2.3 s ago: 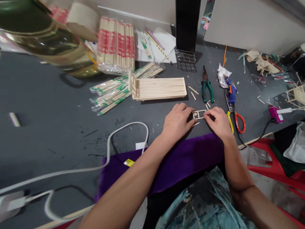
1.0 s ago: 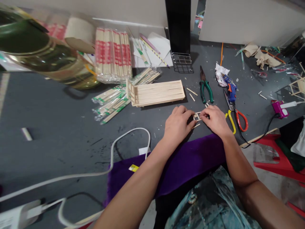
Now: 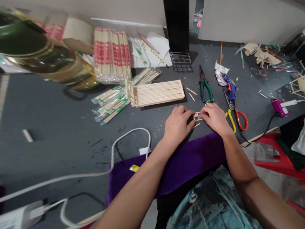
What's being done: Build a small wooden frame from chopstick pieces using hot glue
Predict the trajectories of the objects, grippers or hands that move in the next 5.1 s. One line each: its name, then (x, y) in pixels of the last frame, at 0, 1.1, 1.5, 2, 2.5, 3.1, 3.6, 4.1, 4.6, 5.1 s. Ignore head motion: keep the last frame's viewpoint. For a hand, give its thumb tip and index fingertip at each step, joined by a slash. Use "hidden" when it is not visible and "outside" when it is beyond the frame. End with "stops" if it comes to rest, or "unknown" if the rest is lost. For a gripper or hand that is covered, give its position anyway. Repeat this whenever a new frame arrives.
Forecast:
small ladder-shaped wooden frame: (199, 116) (203, 118) (203, 118) (203, 118) (196, 115) (194, 113) (194, 112) (194, 112) stops
left hand: (195, 120)/(194, 116) (195, 121)/(194, 112) (193, 119)/(193, 114) (179, 107)/(181, 102) (163, 95)/(165, 84) (169, 109)/(173, 102) (192, 118)/(187, 111) (192, 115)/(189, 112) stops
right hand: (200, 115)/(201, 117) (214, 109)/(213, 112) (214, 113)/(212, 112) (222, 114)/(216, 111) (207, 112)/(200, 109) (214, 95)/(210, 93) (221, 102)/(218, 103) (207, 105)/(207, 108) (197, 108)/(199, 112) (205, 106)/(208, 110)

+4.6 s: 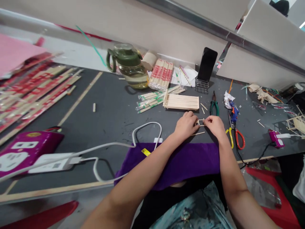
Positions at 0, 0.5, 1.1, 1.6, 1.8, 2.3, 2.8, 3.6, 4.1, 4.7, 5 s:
right hand: (204, 120)/(205, 124) (211, 120)/(212, 125) (210, 124)/(210, 126) (205, 125)/(202, 123) (203, 123)/(201, 124) (200, 124)/(197, 125) (201, 124)/(198, 125) (200, 124)/(196, 125) (204, 126)/(201, 129) stops

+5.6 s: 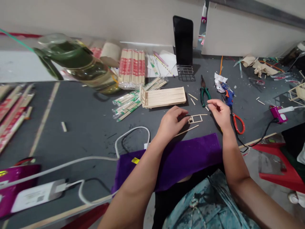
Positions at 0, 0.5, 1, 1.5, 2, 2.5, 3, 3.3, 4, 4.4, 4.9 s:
short chopstick piece: hidden hidden hidden hidden (208, 108) (206, 110) (198, 117) stops
left hand: (187, 117)/(188, 114) (187, 114)/(186, 110) (194, 123)/(192, 117) (192, 117)/(192, 113) (184, 111)/(183, 117) (183, 111)/(186, 111) (190, 122)/(190, 115) stops
right hand: (210, 105)/(207, 104) (211, 112)/(208, 114) (207, 113)/(205, 115) (214, 110)/(213, 110) (213, 120)/(211, 120) (207, 111)/(207, 114) (200, 118)/(200, 120) (200, 118)/(200, 121) (202, 114)/(203, 118) (201, 114)/(203, 119) (199, 117)/(201, 121)

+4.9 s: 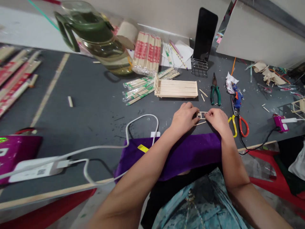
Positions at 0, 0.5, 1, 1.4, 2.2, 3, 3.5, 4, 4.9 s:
left hand: (198, 118)/(198, 113) (198, 119)/(199, 113) (189, 102)/(193, 99) (187, 100)/(191, 98) (204, 108)/(203, 108) (205, 110)/(202, 114) (205, 108)/(205, 111) (198, 100)/(200, 106) (191, 97)/(191, 99)
right hand: (206, 114)/(207, 119) (213, 111)/(214, 115) (202, 114)/(199, 113) (200, 113)/(199, 113) (210, 105)/(206, 109) (203, 112)/(203, 110) (213, 113)/(212, 110) (221, 115)/(221, 113) (216, 113)/(214, 113)

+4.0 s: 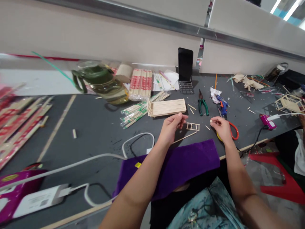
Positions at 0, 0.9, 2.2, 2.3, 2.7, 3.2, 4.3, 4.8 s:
short chopstick piece: (208, 128) (207, 126) (192, 126) (192, 126) hidden hidden hidden hidden
left hand: (183, 113)/(188, 118) (178, 112)/(179, 114) (190, 130)/(190, 125) stops
right hand: (210, 123)/(210, 121) (206, 122)/(204, 123) (193, 126)/(191, 127) (193, 126)/(191, 127) (193, 126)/(191, 126) (193, 126)/(191, 128) (192, 125)/(192, 127) (192, 124)/(192, 127)

